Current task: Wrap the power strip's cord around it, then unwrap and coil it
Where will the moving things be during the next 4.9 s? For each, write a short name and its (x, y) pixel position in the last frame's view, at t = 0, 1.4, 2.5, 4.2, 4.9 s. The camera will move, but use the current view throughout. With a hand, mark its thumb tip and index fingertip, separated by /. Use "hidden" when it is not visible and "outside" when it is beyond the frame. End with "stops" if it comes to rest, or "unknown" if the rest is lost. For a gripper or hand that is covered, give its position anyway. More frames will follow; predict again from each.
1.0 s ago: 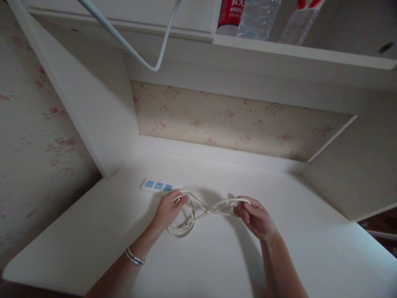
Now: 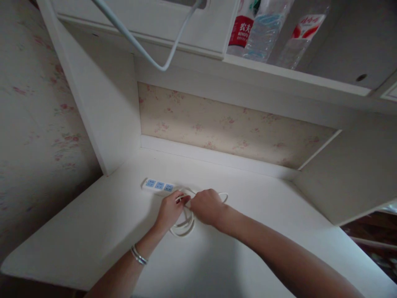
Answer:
white power strip with blue sockets and cord: (161, 187) (163, 186) (163, 187) (159, 178) (161, 179)
left hand: (189, 196)/(188, 199) (189, 197)/(190, 199) (193, 198)/(190, 204) (197, 169)/(201, 161) (245, 248)/(247, 246)

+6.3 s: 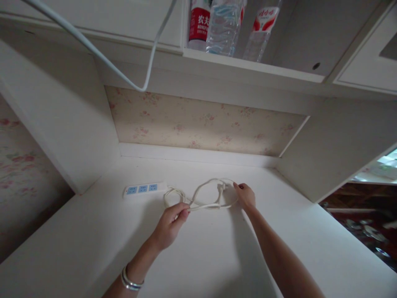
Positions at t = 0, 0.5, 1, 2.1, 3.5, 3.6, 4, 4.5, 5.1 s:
white power strip with blue sockets and cord: (145, 190) (145, 189) (144, 189) (133, 185) (119, 184) stops
left hand: (187, 210)/(189, 215) (206, 254)/(209, 253) (201, 232)/(201, 232) (142, 193)/(151, 185) (168, 196)/(168, 194) (169, 198)/(171, 195) (180, 212)/(185, 207) (178, 208)/(183, 206) (170, 197)/(172, 198)
right hand: (235, 184)/(236, 189) (214, 206)/(220, 215) (219, 186)/(217, 180) (206, 177)/(205, 183) (239, 188)/(238, 182) (239, 188)/(243, 185) (241, 192)/(242, 187) (187, 203)/(185, 197) (201, 205)/(197, 203)

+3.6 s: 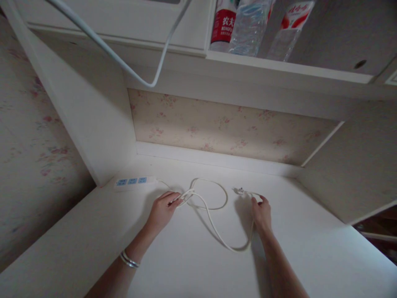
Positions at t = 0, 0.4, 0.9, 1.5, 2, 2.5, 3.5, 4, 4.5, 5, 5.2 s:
left hand: (181, 199)/(183, 197) (192, 215)/(197, 210) (190, 211)/(194, 209) (182, 199)/(184, 200) (193, 213)/(192, 218) (157, 185)/(158, 186) (186, 207)/(187, 207) (144, 187)/(146, 183) (190, 207)/(197, 199) (184, 202)/(185, 202) (180, 198)/(181, 197)
right hand: (255, 196)/(259, 194) (257, 201)/(258, 195) (199, 207)/(197, 200) (213, 210)/(209, 207) (209, 213)/(203, 212) (215, 213)/(209, 206) (212, 214)/(203, 206) (223, 211)/(215, 204) (219, 213)/(210, 207) (231, 204)/(225, 197) (232, 204)/(227, 196)

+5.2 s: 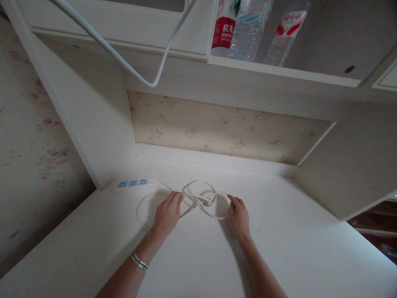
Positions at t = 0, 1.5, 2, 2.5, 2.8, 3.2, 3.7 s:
white power strip with blue sockets and cord: (135, 183) (134, 184) (136, 183) (136, 186) (144, 193) (155, 201) (157, 204)
left hand: (182, 198)/(183, 197) (184, 193)/(188, 183) (187, 202)/(190, 193) (192, 198)/(190, 201) (205, 198)/(203, 202) (213, 205)/(215, 203) (161, 212)/(160, 201)
right hand: (233, 203)/(228, 196) (247, 176)/(239, 180) unknown

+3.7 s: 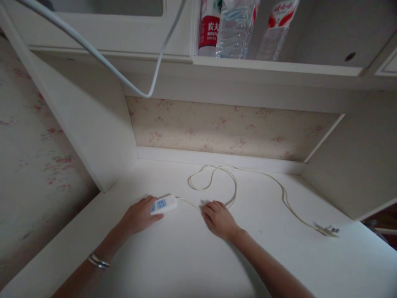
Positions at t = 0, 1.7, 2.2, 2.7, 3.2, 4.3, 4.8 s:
white power strip with blue sockets and cord: (155, 206) (198, 225) (186, 210) (200, 242) (196, 225) (200, 224) (200, 235)
left hand: (159, 215)/(159, 204) (196, 231)/(202, 207) (183, 216)/(189, 197) (197, 251)/(207, 227) (192, 231)/(195, 212) (196, 233)/(200, 217) (197, 247)/(201, 225)
right hand: (205, 215)/(201, 208) (201, 215)/(202, 217) (200, 225)/(208, 231) (198, 189)/(208, 203) (205, 217)/(208, 221) (194, 196)/(204, 205) (199, 188)/(206, 202)

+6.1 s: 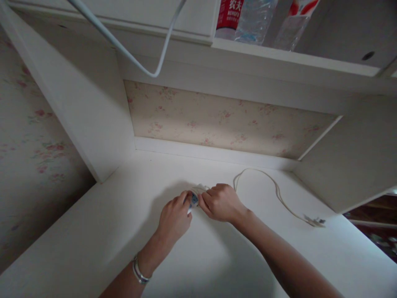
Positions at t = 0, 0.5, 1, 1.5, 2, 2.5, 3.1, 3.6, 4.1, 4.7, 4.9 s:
white power strip with blue sockets and cord: (194, 201) (206, 229) (197, 205) (193, 197) (209, 224) (201, 205) (201, 209) (210, 224) (205, 208) (206, 209) (207, 224)
left hand: (186, 212)/(195, 196) (196, 240)/(211, 223) (191, 220)/(194, 206) (187, 207)/(191, 198) (201, 236)/(207, 228) (193, 217)/(187, 220) (197, 221)/(200, 221) (202, 237)/(196, 239) (198, 222)/(190, 229) (198, 219)/(199, 221) (202, 226)/(203, 229)
right hand: (201, 196)/(208, 201) (194, 178)/(201, 186) unknown

